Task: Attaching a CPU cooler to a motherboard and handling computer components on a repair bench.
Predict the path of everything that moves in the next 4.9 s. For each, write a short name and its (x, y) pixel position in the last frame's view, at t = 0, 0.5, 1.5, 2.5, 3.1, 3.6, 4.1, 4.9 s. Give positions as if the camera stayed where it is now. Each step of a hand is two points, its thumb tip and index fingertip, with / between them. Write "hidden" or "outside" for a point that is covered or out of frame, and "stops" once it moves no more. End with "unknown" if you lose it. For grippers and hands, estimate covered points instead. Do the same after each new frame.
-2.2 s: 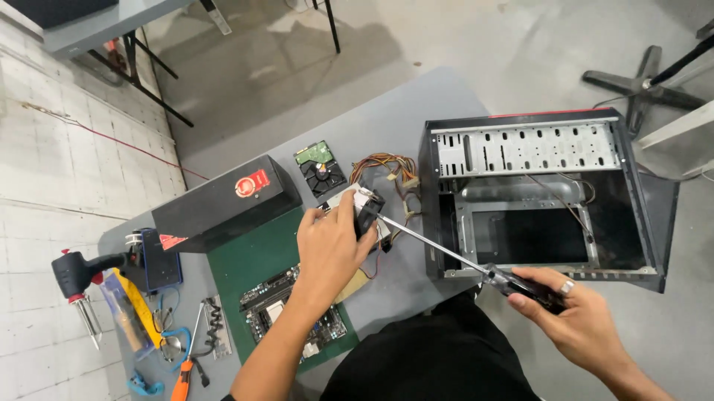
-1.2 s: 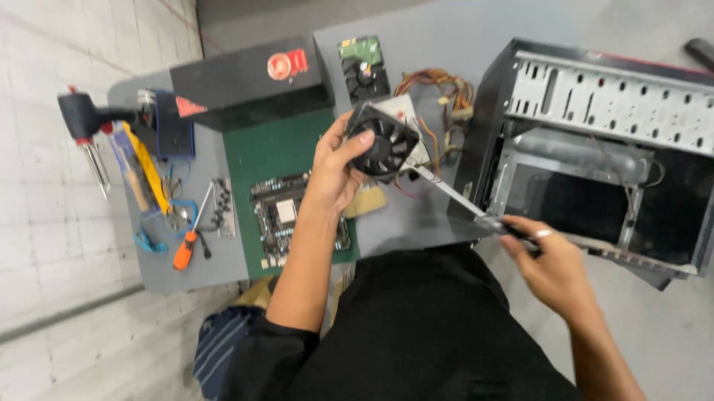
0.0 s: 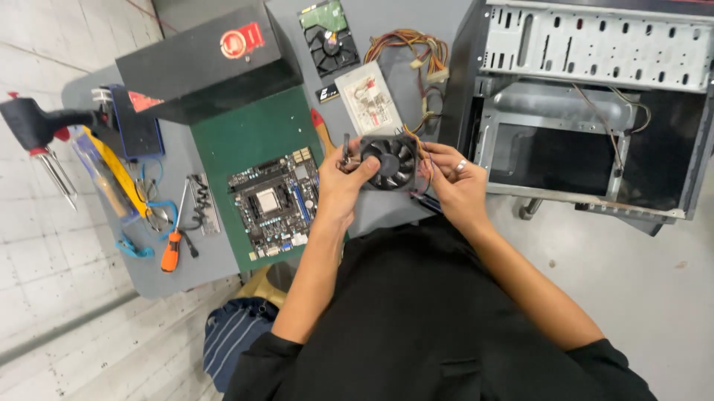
black CPU cooler fan with heatsink: (387, 164) (417, 165) (449, 192) (414, 195) (256, 185) (270, 196) (263, 202) (263, 202)
left hand: (382, 156)/(367, 139) (380, 158)/(389, 149) (417, 196)/(412, 176) (388, 214)/(381, 199) (231, 195)/(223, 191) (247, 205)/(245, 197) (246, 205)/(244, 203) (247, 209)/(245, 206)
right hand: (426, 162)/(423, 155) (447, 168)/(450, 160) (474, 190)/(474, 181) (441, 181)/(440, 175) (276, 176)/(283, 170) (288, 189)/(289, 186) (281, 195)/(283, 189) (279, 197)/(281, 190)

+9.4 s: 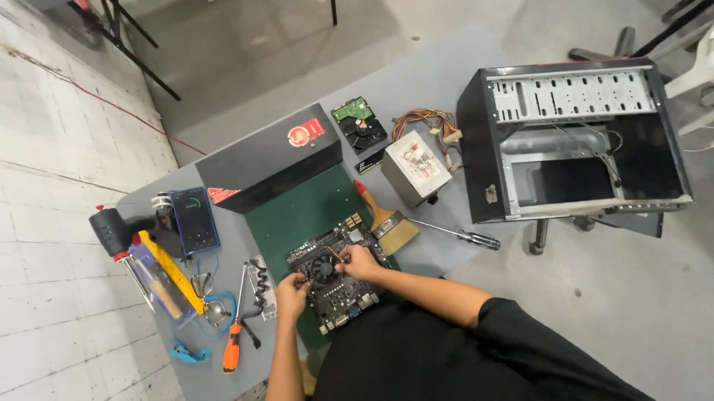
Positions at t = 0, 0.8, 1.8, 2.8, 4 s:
left hand: (310, 282)/(306, 276) (309, 283)/(304, 275) (324, 289)/(313, 274) (314, 278)/(311, 273) (318, 285)/(296, 264)
right hand: (336, 267)/(340, 259) (333, 266)/(339, 258) (350, 263)/(344, 253) (353, 254)/(348, 248) (343, 283)/(351, 274)

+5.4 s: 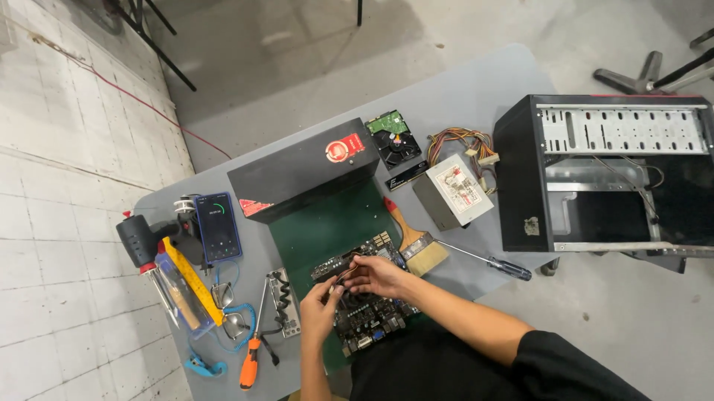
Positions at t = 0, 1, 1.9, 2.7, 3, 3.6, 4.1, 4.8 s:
left hand: (340, 286)/(337, 277) (329, 289)/(327, 277) (318, 285)/(313, 279) (316, 282)/(313, 281) (318, 284)/(314, 283) (325, 280)/(322, 279) (319, 306)/(318, 297) (327, 295)/(326, 290)
right hand: (354, 258)/(352, 267) (336, 287)/(330, 283) (337, 268)/(336, 267) (339, 260)/(336, 258) (339, 258)/(335, 255) (319, 251)/(322, 248) (332, 279)/(333, 278) (330, 285)/(334, 282)

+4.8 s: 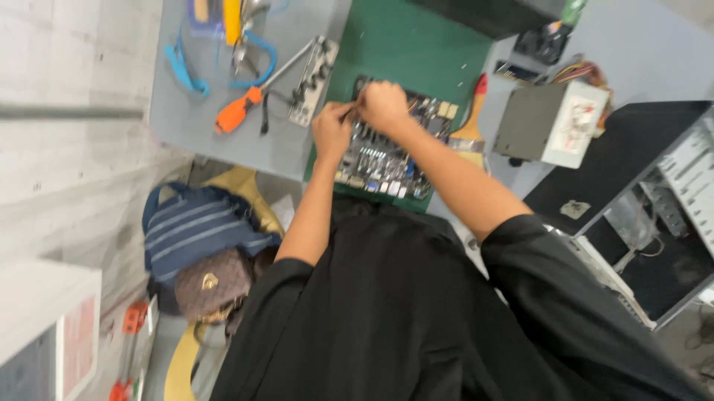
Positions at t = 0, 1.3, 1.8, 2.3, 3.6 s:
left hand: (352, 111)/(354, 106) (342, 118)/(349, 108) (336, 122)/(343, 109) (342, 114)/(343, 108) (348, 122)/(354, 109)
right hand: (358, 106)/(363, 106) (350, 116)/(352, 114) (345, 110)/(348, 109) (348, 112)/(348, 111) (368, 114)/(361, 115)

